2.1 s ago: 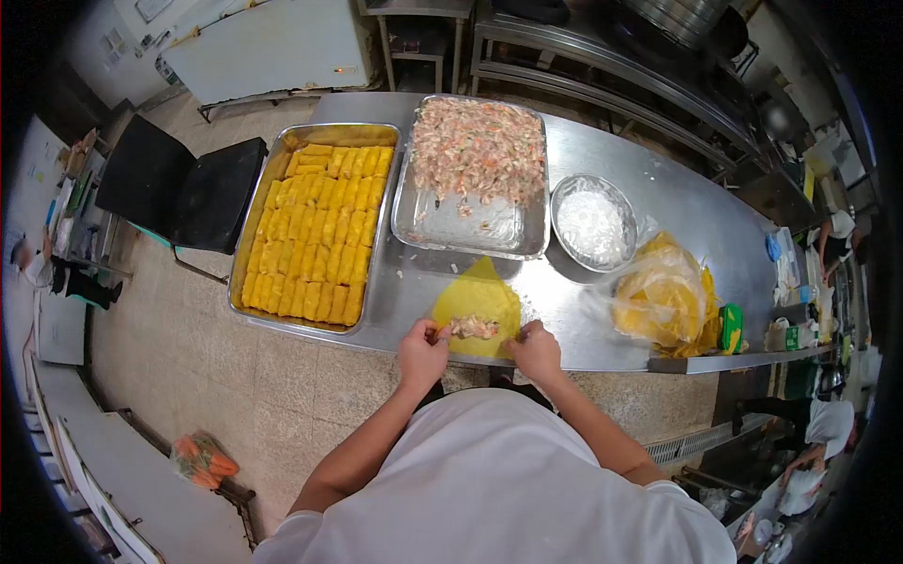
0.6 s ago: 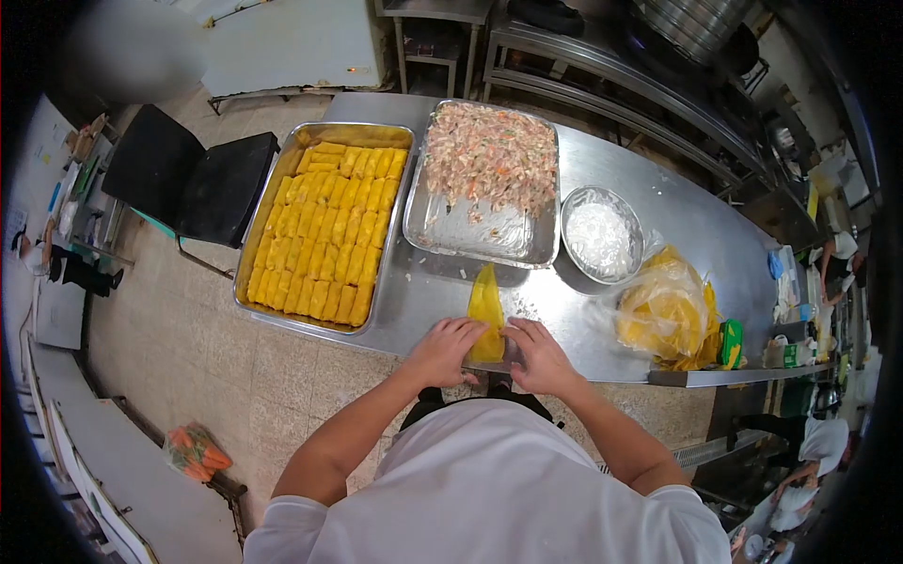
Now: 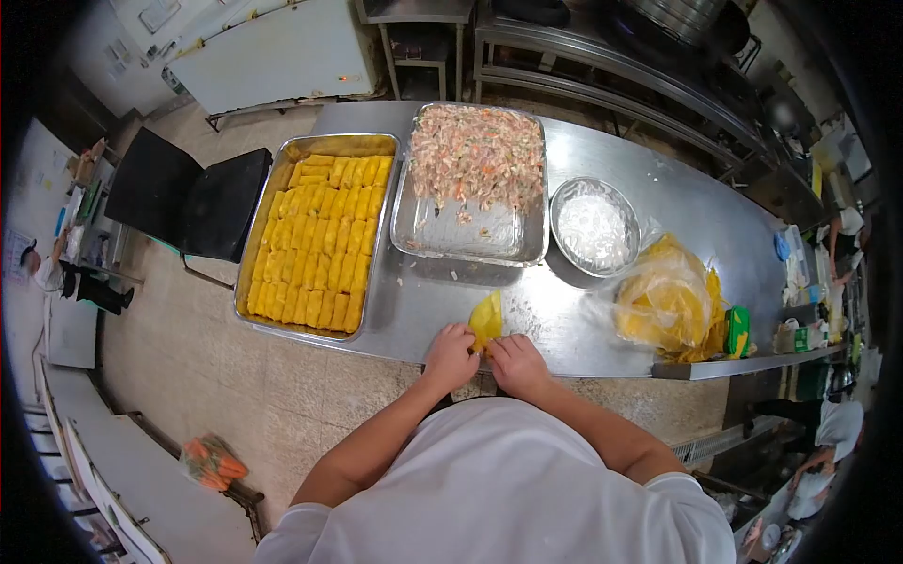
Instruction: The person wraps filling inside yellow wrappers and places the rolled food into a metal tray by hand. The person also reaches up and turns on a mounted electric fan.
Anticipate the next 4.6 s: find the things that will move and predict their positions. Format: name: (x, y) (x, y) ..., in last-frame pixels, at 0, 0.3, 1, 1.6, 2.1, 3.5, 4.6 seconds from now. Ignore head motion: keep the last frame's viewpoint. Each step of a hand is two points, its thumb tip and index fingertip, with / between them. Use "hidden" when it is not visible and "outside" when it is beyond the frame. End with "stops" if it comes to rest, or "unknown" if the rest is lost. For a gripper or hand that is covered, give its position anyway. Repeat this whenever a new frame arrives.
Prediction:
left hand: (476, 353)/(477, 336) (473, 357)/(481, 341) (474, 332)/(478, 319) (481, 338)/(485, 321) (478, 339)/(485, 322) (480, 339)/(482, 321) (480, 324)/(482, 311)
right hand: (494, 360)/(490, 345) (493, 357)/(489, 343) (490, 342)/(491, 328) (586, 251)/(578, 230) (582, 265)/(566, 249) (573, 248)/(556, 242) (496, 330)/(495, 315)

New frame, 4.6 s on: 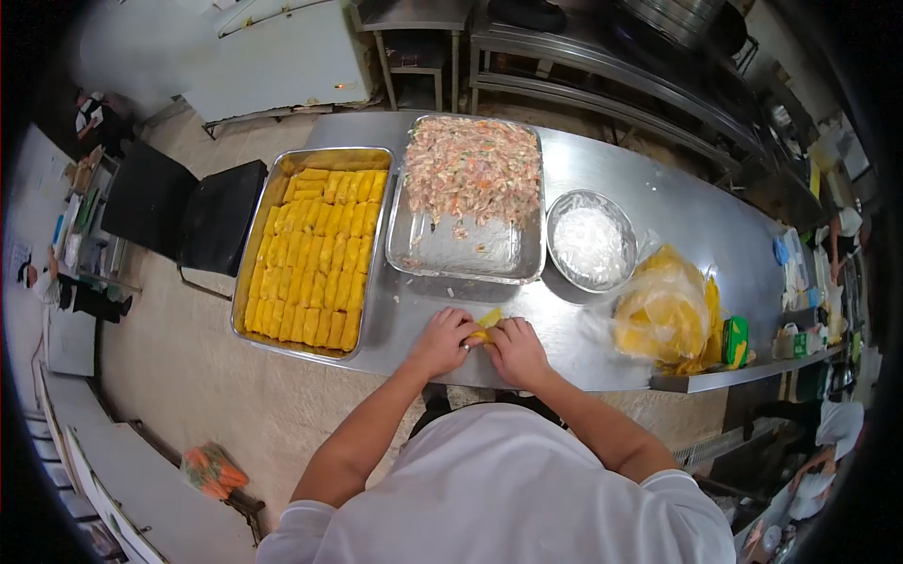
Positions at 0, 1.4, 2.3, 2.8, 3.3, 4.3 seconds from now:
yellow spring roll (wrapper with filling): (483, 330) (426, 318) (321, 189) (317, 188) hidden hidden
left hand: (477, 342)/(478, 328) (412, 356)/(403, 337) (398, 342)/(391, 331) (398, 344)/(392, 331) (380, 397)/(378, 394) outside
right hand: (492, 348)/(491, 333) (426, 321)/(421, 314) (321, 180)/(316, 189) (316, 184)/(313, 188) (296, 314)/(281, 313) outside

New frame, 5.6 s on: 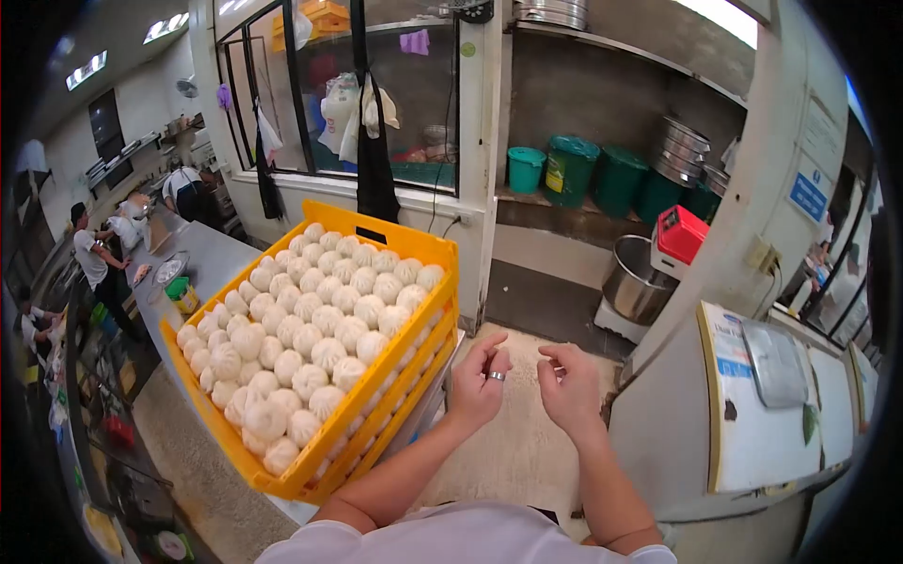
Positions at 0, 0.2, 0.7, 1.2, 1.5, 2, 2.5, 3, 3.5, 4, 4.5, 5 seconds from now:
left hand: (503, 354)/(502, 335) (502, 277)/(499, 260) (487, 51)/(482, 44) (454, 32)/(449, 32) (452, 20)/(455, 20) (454, 11)/(460, 10) (458, 7)/(466, 7) (467, 10)/(471, 10) (466, 16)/(472, 14) (467, 121)/(456, 119) (477, 373)/(460, 377) outside
right hand: (544, 364)/(543, 352) (536, 280)/(534, 268) (532, 84)/(530, 76) (523, 67)/(521, 62) (511, 71)/(509, 66) (500, 75)/(499, 70) (496, 75)/(495, 71) (498, 77)/(498, 73) (502, 85)/(501, 80) (501, 124)/(499, 117) (496, 320)/(486, 315) outside

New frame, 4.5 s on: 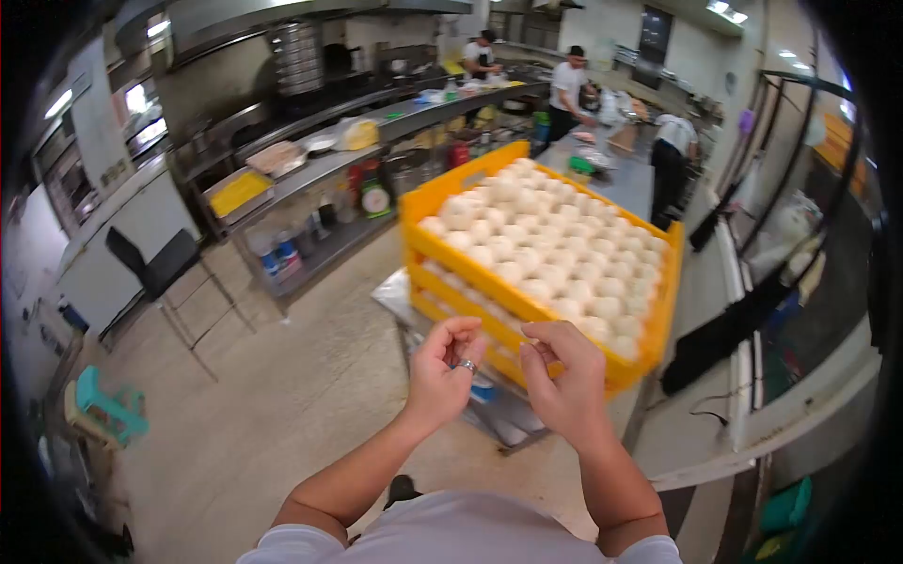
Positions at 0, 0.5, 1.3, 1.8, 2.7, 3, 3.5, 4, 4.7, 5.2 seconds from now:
stack of yellow wrappers: hidden hidden hidden hidden (348, 114) (361, 131) (356, 116) (339, 114) (327, 142) (319, 135)
left hand: (480, 344)/(476, 324) (254, 283)/(253, 274) (260, 224)/(261, 223) (301, 155)/(303, 154) (341, 122)/(345, 119) (357, 131)/(360, 130) (351, 123)/(350, 123) (350, 122)/(346, 120) (327, 147)/(326, 151) (317, 140)/(317, 143)
right hand: (527, 349)/(529, 332) (278, 262)/(277, 256) (276, 196)/(276, 196) (320, 148)/(323, 150) (361, 117)/(364, 122) (367, 112)/(369, 118) (371, 111)/(374, 115) (343, 117)/(341, 122) (330, 139)/(328, 144) (320, 133)/(319, 136)

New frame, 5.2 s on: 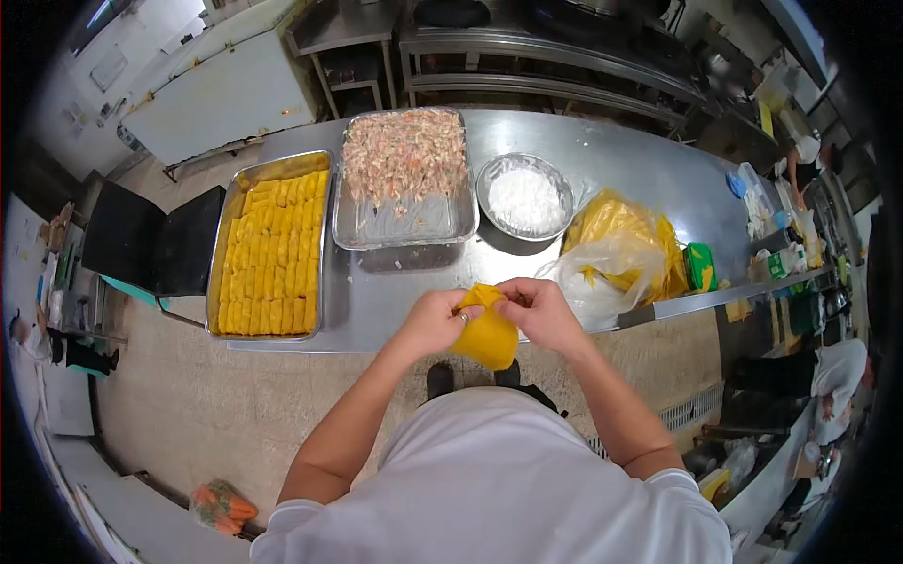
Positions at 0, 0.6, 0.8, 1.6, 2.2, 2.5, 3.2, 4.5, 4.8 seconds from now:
stack of yellow wrappers: (485, 329) (513, 322) (520, 331) (549, 333) (528, 285) (590, 288) (587, 272) (541, 300) (540, 300)
torn strip of yellow wrapper: hidden hidden hidden hidden (704, 239) (708, 270) hidden hidden hidden
left hand: (478, 310)/(477, 312) (512, 291)/(505, 300) (519, 296)/(513, 300) (542, 294)/(535, 297) (516, 268)/(512, 268) (572, 257)/(571, 252) (600, 322)/(598, 280) (501, 270)/(508, 260) (500, 267)/(500, 260)
right hand: (499, 304)/(493, 301) (536, 275)/(529, 279) (544, 284)/(535, 281) (565, 274)/(562, 280) (708, 237)/(705, 237) (701, 271)/(704, 265) (595, 269)/(582, 265) (563, 291)/(555, 293) (567, 301)/(557, 288)

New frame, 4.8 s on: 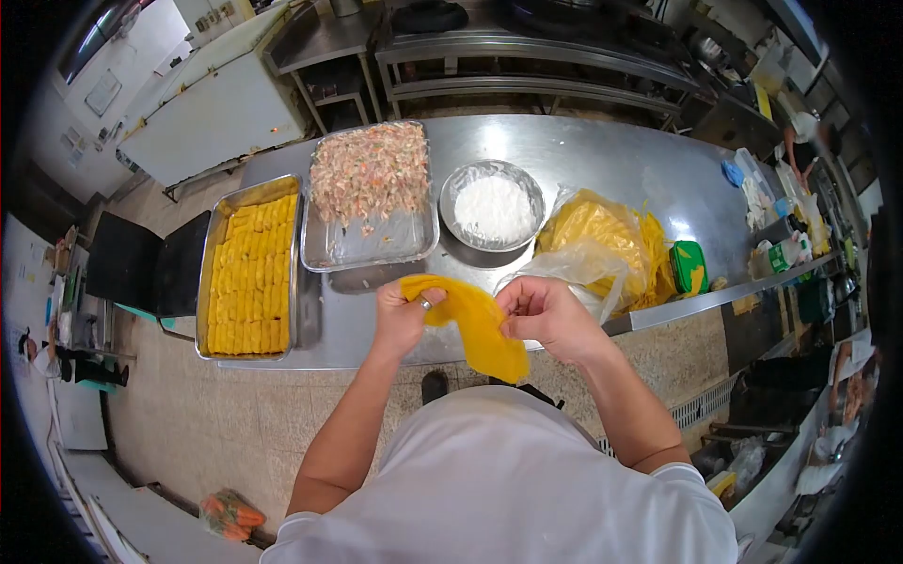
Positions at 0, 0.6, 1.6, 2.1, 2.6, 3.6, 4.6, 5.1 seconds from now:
clear plastic bag of yellow wrappers: (595, 251) (602, 244) (618, 243) (613, 247) (614, 249) (605, 253) stops
stack of yellow wrappers: (477, 324) (485, 258) (550, 307) (545, 300) stops
single thin yellow wrapper: hidden hidden hidden hidden hidden (544, 306) (462, 334) (394, 327)
left hand: (440, 289)/(441, 281) (477, 284)/(484, 263) (533, 301)/(527, 287) (549, 338)/(551, 315) (561, 327)/(558, 324) (541, 313)/(540, 312) (429, 325)/(415, 300) (383, 320)/(385, 317)
right hand: (503, 326)/(492, 313) (618, 260)/(627, 223) (628, 259)/(634, 231) (624, 267)/(630, 243) (627, 277)/(632, 256) (579, 322)/(574, 328) (461, 313)/(456, 315) (424, 307)/(422, 309)

